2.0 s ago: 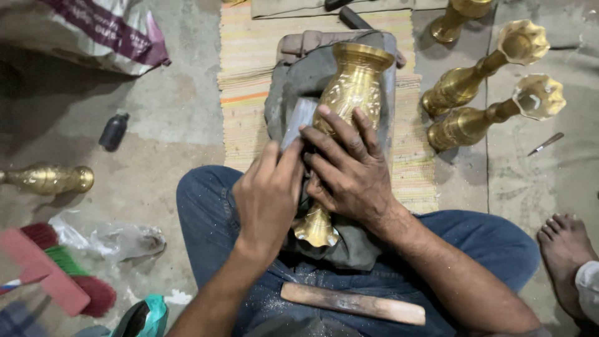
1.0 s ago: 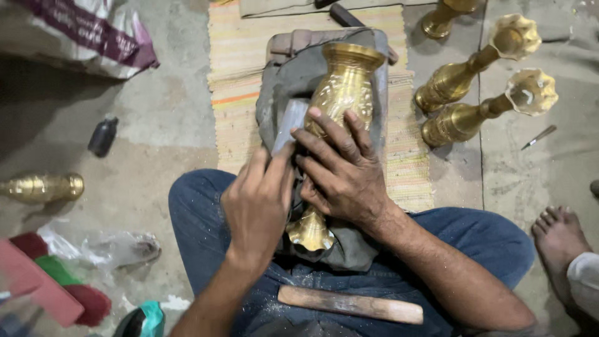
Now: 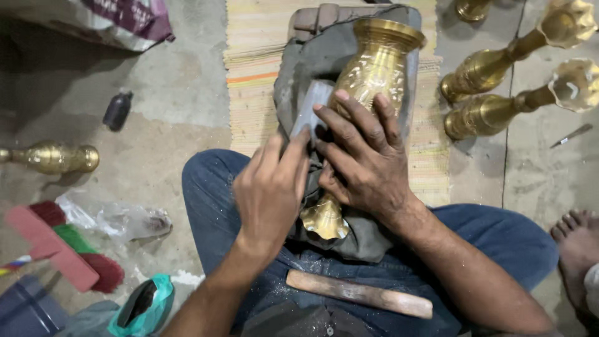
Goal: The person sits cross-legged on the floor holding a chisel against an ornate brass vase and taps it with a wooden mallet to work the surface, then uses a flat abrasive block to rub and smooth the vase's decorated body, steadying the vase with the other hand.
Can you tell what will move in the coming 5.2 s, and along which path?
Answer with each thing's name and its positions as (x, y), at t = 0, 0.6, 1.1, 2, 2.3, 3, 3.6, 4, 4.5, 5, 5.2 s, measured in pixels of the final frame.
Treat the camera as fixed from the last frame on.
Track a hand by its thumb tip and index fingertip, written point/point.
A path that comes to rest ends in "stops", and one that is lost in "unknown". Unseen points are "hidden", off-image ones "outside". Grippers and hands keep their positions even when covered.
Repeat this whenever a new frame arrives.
small thin metal chisel: hidden hidden hidden hidden hidden (308, 156) (312, 175) (312, 174) (312, 174) (301, 141) hidden
left hand: (304, 156)/(304, 131) (302, 154)/(301, 130) (304, 153)/(302, 127) (296, 162)/(292, 148) (297, 164)/(290, 156) (295, 187)/(292, 170) (303, 183)/(308, 174) (305, 183)/(309, 173) (306, 186)/(310, 177) (297, 160)/(295, 139) (296, 165)/(295, 143)
right hand: (323, 162)/(320, 140) (325, 163)/(321, 142) (324, 161)/(324, 143) (311, 171)/(322, 145) (312, 168)/(320, 146) (328, 157)/(320, 129) (325, 180)/(316, 168) (325, 178)/(315, 167) (325, 175)/(313, 166) (323, 184)/(325, 141) (324, 187)/(322, 145)

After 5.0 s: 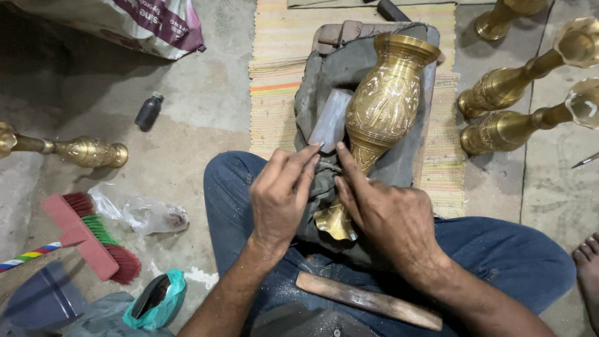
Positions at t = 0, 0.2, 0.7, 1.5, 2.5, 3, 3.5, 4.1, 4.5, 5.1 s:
left hand: (315, 164)/(314, 144) (313, 169)/(314, 147) (313, 169)/(313, 146) (319, 163)/(318, 138) (323, 157)/(321, 136) stops

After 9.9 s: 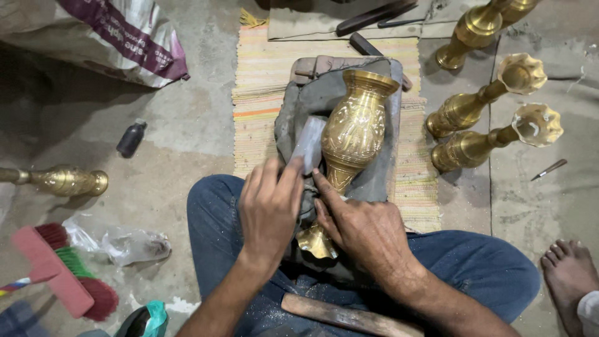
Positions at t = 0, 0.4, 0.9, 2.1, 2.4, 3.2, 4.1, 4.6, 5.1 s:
left hand: (301, 178)/(296, 157) (301, 177)/(296, 156) (301, 184)/(297, 162) (301, 185)/(296, 164) (304, 176)/(299, 156) (307, 165)/(301, 146) (305, 167)/(299, 146) (303, 171)/(299, 152) (300, 183)/(297, 163)

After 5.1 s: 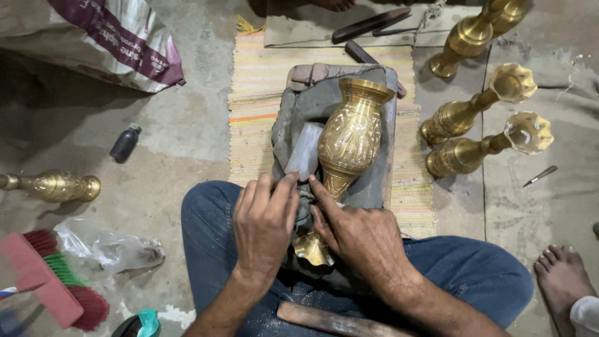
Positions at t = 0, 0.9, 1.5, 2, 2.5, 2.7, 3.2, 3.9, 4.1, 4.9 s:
left hand: (296, 189)/(293, 169) (295, 191)/(290, 170) (300, 169)/(294, 151) (299, 170)/(293, 151) (295, 177)/(290, 154) (293, 188)/(289, 165) (298, 177)/(293, 157) (292, 191)/(288, 170) (300, 173)/(294, 153) (298, 185)/(292, 163)

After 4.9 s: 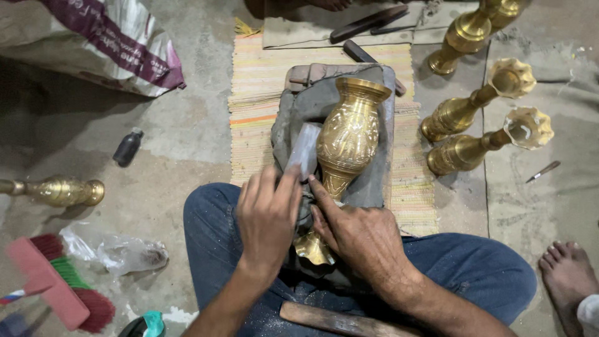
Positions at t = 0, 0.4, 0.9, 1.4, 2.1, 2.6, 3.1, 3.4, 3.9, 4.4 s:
left hand: (299, 185)/(293, 164) (297, 192)/(292, 171) (301, 179)/(295, 159) (303, 171)/(297, 153) (296, 190)/(290, 169) (298, 182)/(292, 164) (299, 176)/(292, 158) (296, 184)/(291, 165) (299, 176)/(293, 156) (300, 175)/(294, 156)
right hand: (314, 214)/(313, 177) (313, 214)/(314, 178) (315, 213)/(314, 177) (315, 213)/(313, 175) (316, 214)/(315, 178) (445, 179)/(338, 163) (317, 215)/(312, 175) (316, 211)/(310, 172) stops

